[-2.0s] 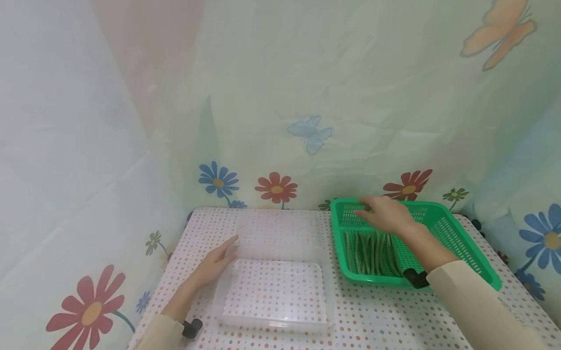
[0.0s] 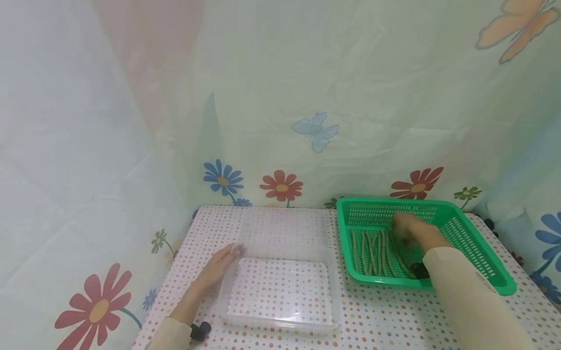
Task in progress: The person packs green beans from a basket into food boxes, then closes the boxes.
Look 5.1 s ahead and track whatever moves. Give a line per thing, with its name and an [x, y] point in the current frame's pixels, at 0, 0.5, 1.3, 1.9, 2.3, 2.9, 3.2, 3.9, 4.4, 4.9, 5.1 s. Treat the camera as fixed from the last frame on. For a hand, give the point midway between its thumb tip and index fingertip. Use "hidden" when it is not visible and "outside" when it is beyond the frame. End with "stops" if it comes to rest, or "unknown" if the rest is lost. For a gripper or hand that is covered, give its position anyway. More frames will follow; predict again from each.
green bean: hidden [378, 218] [295, 235] [278, 257] [272, 268] [277, 284] [279, 287] stops
right hand: [407, 232] [383, 202] [307, 219] [290, 241] [283, 252] [284, 266] [286, 269] [283, 275] [288, 247] [323, 213] [336, 214]

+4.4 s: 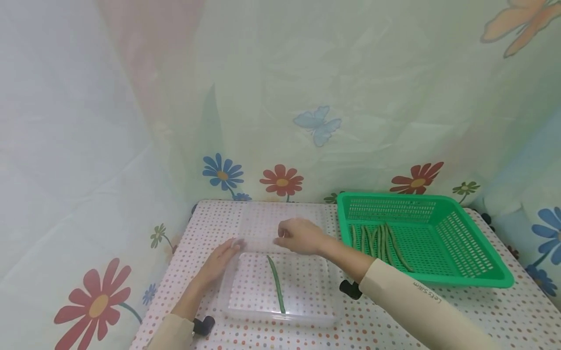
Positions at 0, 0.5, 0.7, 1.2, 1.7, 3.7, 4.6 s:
green bean: [395, 248] [395, 248] [395, 248] [395, 248] [395, 248] hidden [384, 225]
right hand: [290, 242] [324, 208] [337, 209] [376, 213] [390, 225] unknown

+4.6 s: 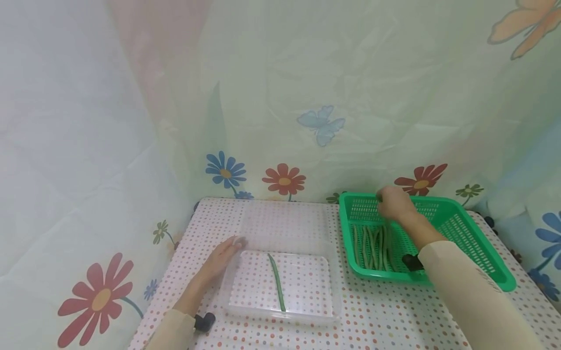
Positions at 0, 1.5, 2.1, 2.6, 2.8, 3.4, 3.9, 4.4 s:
green bean: [386, 226] [313, 237] [284, 266] [273, 277] [270, 278] [273, 281] [266, 282] [266, 282]
right hand: [391, 201] [319, 211] [287, 240] [277, 251] [275, 255] [275, 259] [279, 265] [289, 241]

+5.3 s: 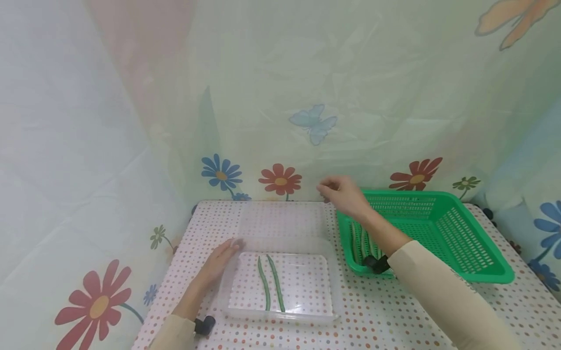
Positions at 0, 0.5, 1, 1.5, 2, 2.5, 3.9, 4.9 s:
green bean: [388, 245] [388, 245] [388, 245] [388, 245] [388, 245] [387, 247] [381, 212] [312, 223]
right hand: [329, 189] [356, 185] [371, 196] [386, 212] [388, 225] [392, 226] [382, 189] [318, 198]

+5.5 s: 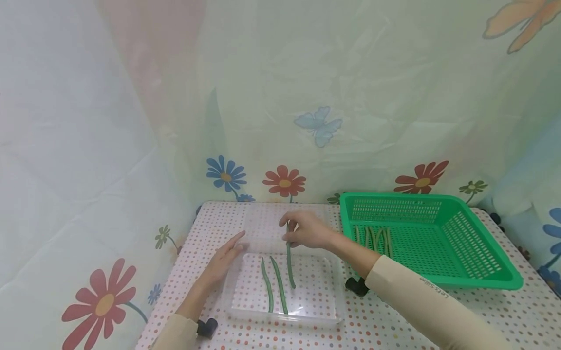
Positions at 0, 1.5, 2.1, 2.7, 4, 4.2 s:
green bean: [288, 256] [284, 283] stops
right hand: [294, 234] [297, 248] [331, 206] [366, 209] [369, 233] [369, 233]

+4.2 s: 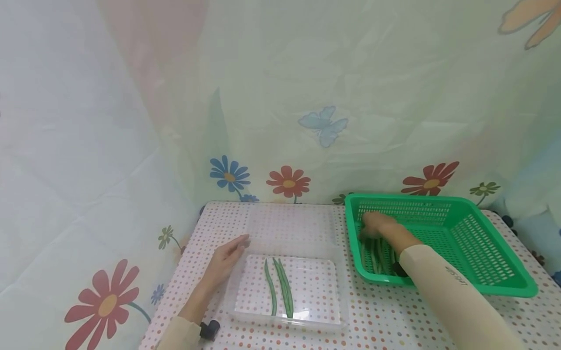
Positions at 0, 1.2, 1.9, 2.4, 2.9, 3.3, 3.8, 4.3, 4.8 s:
green bean: [364, 250] hidden hidden hidden [296, 281] [293, 286] stops
right hand: [375, 235] [339, 205] [302, 234] [290, 244] [300, 254] [300, 260] [302, 263] [302, 237] [344, 200]

